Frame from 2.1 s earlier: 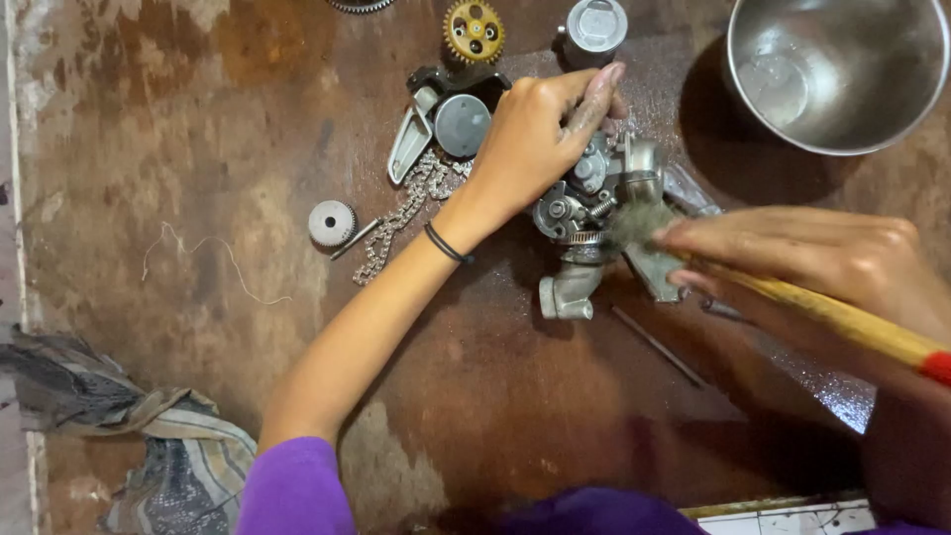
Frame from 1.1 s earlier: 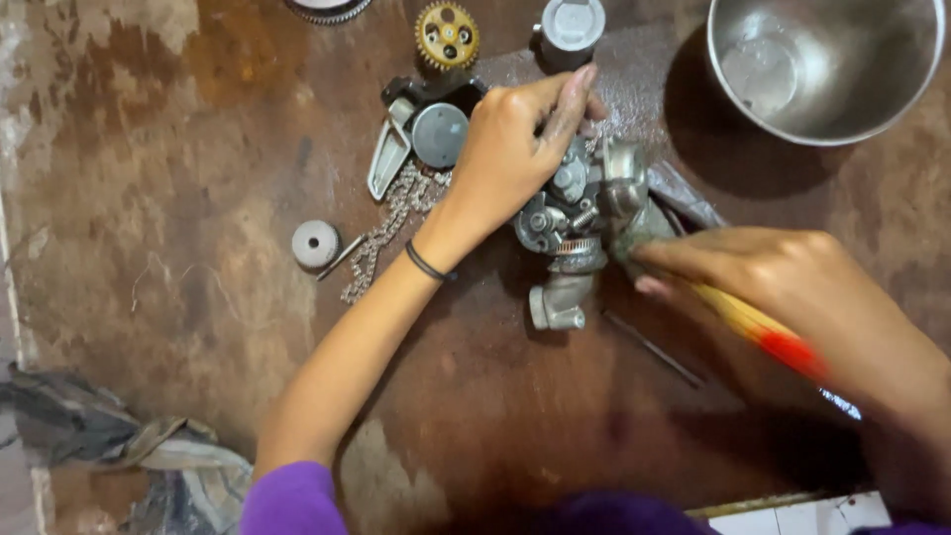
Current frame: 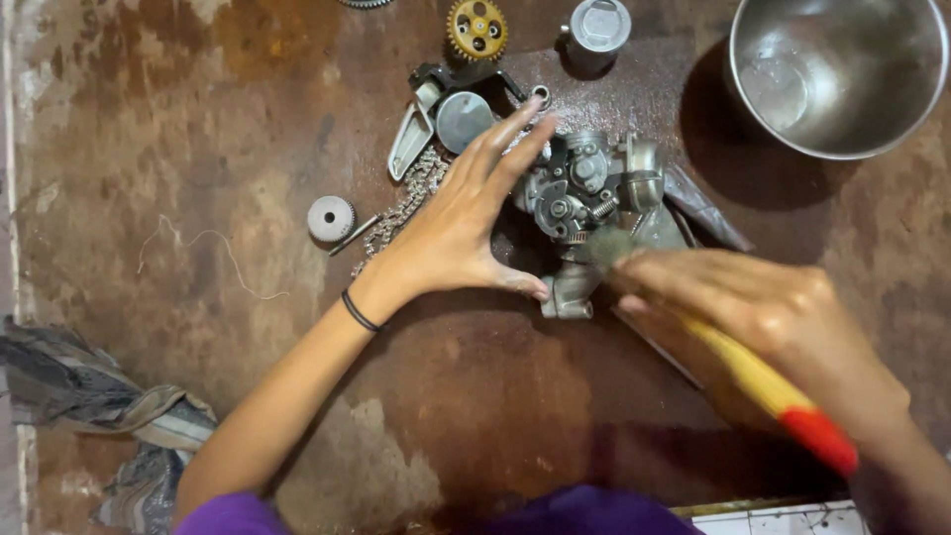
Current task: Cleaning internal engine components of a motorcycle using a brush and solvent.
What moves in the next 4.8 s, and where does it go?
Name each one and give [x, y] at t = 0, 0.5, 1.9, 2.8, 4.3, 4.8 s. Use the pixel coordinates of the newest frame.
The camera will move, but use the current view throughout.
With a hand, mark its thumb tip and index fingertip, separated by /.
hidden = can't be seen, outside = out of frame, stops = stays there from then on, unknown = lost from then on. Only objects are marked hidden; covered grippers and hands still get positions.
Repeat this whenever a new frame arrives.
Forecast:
yellow paintbrush with red tip: [721, 349] [633, 418] [658, 378] [675, 403] [670, 402] [626, 422]
left hand: [548, 309]/[554, 129] [554, 320]/[536, 183] [557, 403]/[559, 362] [579, 380]/[530, 300] [694, 181]/[667, 172] [700, 170]/[682, 156]
right hand: [656, 315]/[632, 270] [619, 371]/[588, 327] [623, 345]/[624, 312] [651, 341]/[617, 326] [641, 349]/[617, 322] [621, 373]/[584, 328]

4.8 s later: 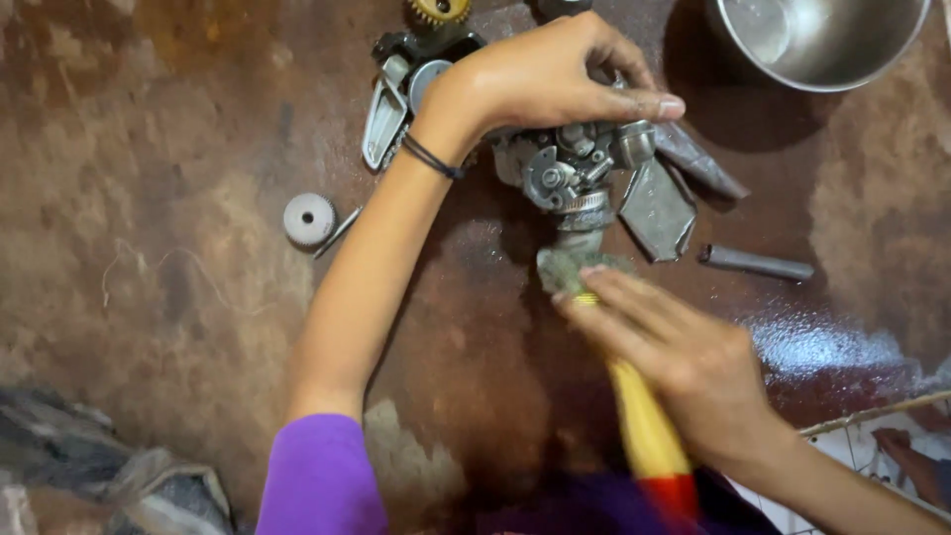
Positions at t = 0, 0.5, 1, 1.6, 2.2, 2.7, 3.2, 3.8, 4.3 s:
yellow paintbrush with red tip: [629, 386] [602, 396] [574, 395] [588, 384] [604, 404] [547, 401] [535, 398] [621, 375] [734, 321]
left hand: [672, 117]/[650, 106] [656, 132]/[639, 121] [656, 124]/[641, 109] [654, 125]/[640, 114] [651, 141]/[640, 123] [652, 134]/[642, 116] stops
right hand: [616, 338]/[573, 298] [621, 333]/[561, 320] [608, 326]/[547, 316] [595, 336]/[538, 301] [615, 352]/[550, 347] [563, 364]/[520, 335] [550, 359]/[525, 331] [599, 316]/[564, 291] [664, 277]/[657, 231]

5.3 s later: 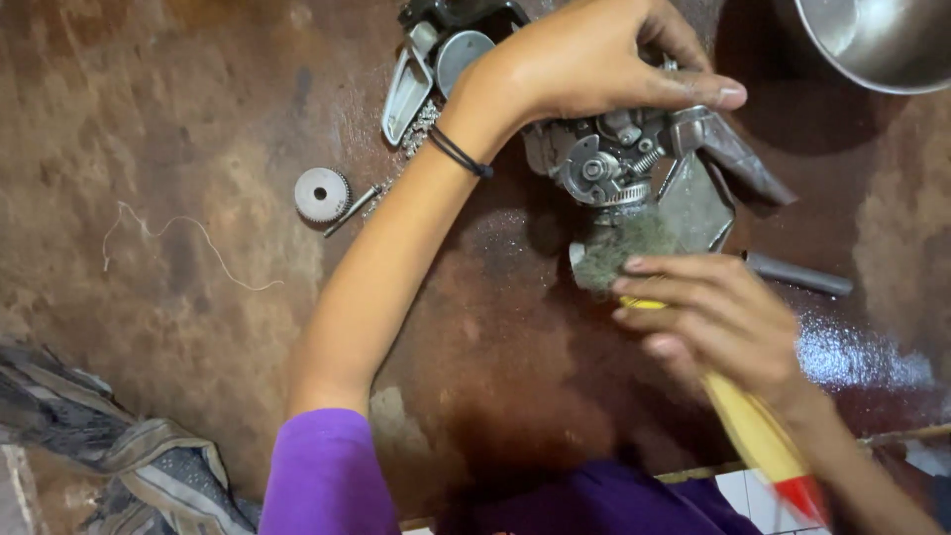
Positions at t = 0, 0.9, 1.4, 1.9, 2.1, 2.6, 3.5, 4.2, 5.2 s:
yellow paintbrush with red tip: [713, 374] [793, 327] [738, 349] [743, 328] [750, 316] [773, 317] [773, 257] [774, 285] [710, 340]
left hand: [733, 105]/[702, 91] [721, 106]/[707, 88] [716, 122]/[701, 101] [713, 116]/[697, 94] [707, 123]/[694, 102] [717, 127]/[709, 101] [716, 118]/[709, 103] [719, 137]/[708, 111] [715, 136]/[708, 110]
right hand: [635, 331]/[630, 315] [730, 267]/[688, 315] [663, 270]/[637, 275] [686, 255]/[658, 290] [717, 235]/[673, 268] [753, 239]/[677, 277] [778, 189]/[717, 222] [808, 227]/[720, 273] [698, 289]/[647, 307]

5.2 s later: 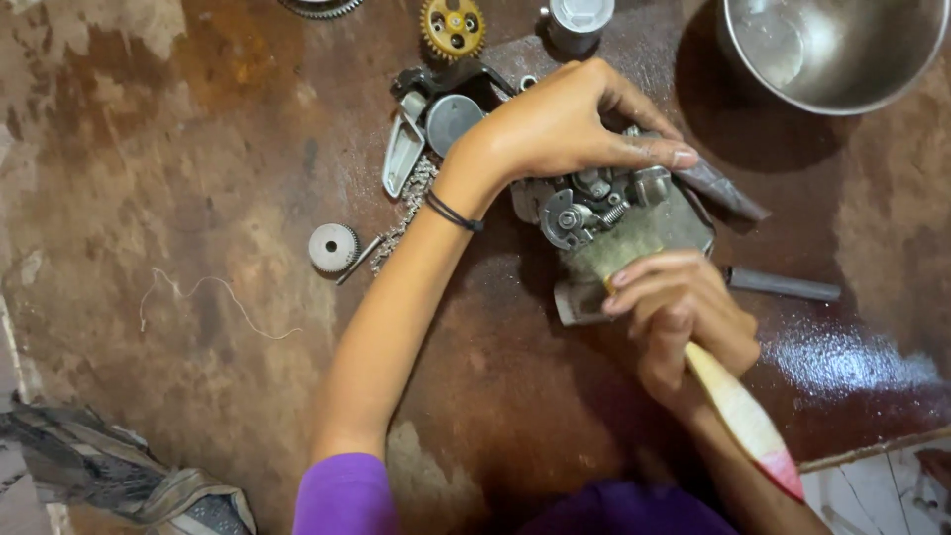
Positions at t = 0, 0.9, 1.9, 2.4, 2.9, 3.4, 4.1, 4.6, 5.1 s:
yellow paintbrush with red tip: [698, 357] [679, 385] [669, 240] [675, 285] [746, 400] [713, 399] [749, 382] [806, 340] [798, 361]
grey metal carburetor with intake elbow: [588, 204] [588, 205] [600, 228] [607, 217] [611, 222] [594, 231] [610, 231] stops
left hand: [681, 168]/[676, 144] [683, 166]/[681, 146] [660, 190]/[676, 171] [699, 193]/[687, 179] [705, 189]/[694, 172] [687, 200]/[683, 180] [703, 193]/[703, 174] [714, 188]/[707, 169] [717, 190]/[710, 174]
right hand: [677, 309]/[640, 329] [624, 319]/[608, 342] [547, 270]/[592, 310] [572, 310]/[622, 347] [634, 349]/[650, 360] [669, 306]/[631, 321] [722, 330]/[661, 327] [810, 282]/[738, 297] [791, 296]/[722, 298]

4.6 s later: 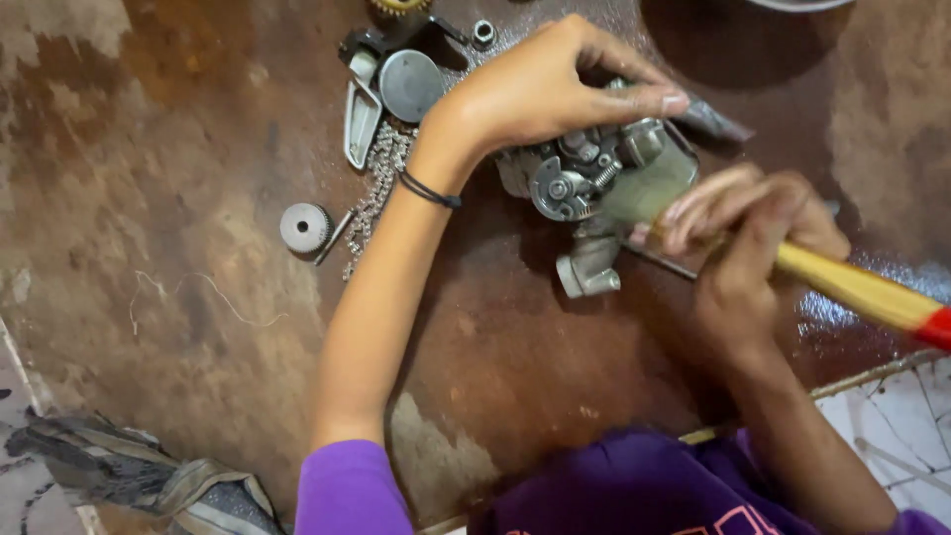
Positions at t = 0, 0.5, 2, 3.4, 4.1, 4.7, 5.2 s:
yellow paintbrush with red tip: [785, 257] [775, 279] [672, 304] [640, 313] [667, 285] [643, 294] [674, 286]
grey metal carburetor with intake elbow: [580, 174] [580, 178] [538, 155] [527, 166] [543, 166] [541, 154] [535, 158]
left hand: [672, 111]/[668, 94] [676, 113]/[671, 100] [624, 81]/[608, 73] [609, 103]/[608, 89] [617, 82]/[606, 67] [551, 71]/[544, 2] [542, 223]/[516, 170]
right hand: [779, 193]/[712, 225] [758, 209]/[694, 227] [611, 276]/[583, 235] [572, 278]/[563, 250] [582, 260]/[581, 233] [581, 264]/[574, 238] [623, 285]/[626, 239]

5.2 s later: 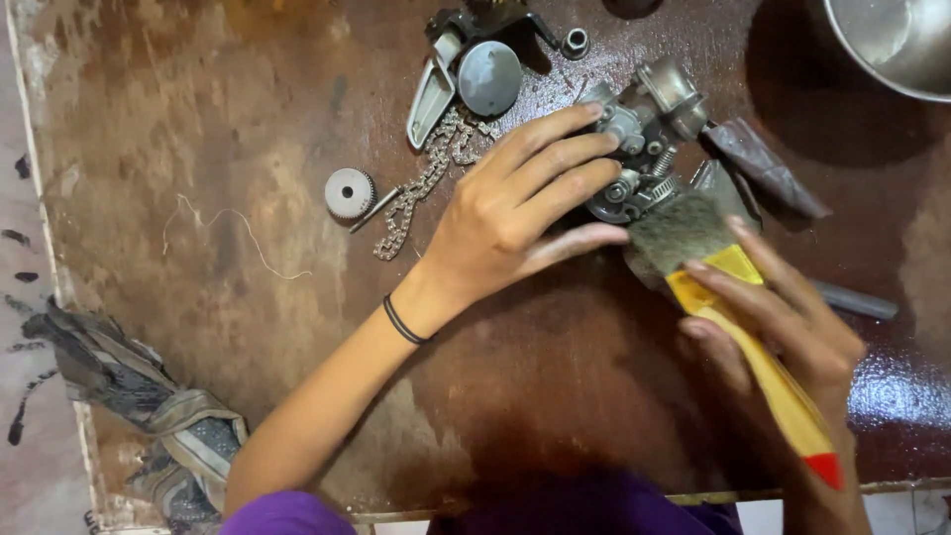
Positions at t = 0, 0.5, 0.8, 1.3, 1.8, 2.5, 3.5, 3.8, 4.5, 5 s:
yellow paintbrush with red tip: [743, 334] [800, 316] [791, 313] [789, 319] [738, 373] [766, 358] [779, 352] [791, 334] [839, 234] [850, 253]
left hand: [620, 232]/[611, 169] [610, 233]/[615, 152] [612, 223]/[568, 173] [630, 226]/[567, 125] [625, 208]/[582, 99] [625, 225]/[575, 106] [586, 214]/[591, 113] [587, 212]/[583, 110] [583, 216]/[590, 105] [592, 221]/[600, 107]
right hand: [685, 317]/[702, 270] [747, 284]/[752, 264] [746, 285]/[744, 261] [746, 290]/[743, 264] [679, 351]/[687, 317] [707, 334]/[715, 291] [688, 359]/[689, 295] [706, 335]/[710, 266] [748, 207]/[738, 185] [766, 226]/[759, 195]

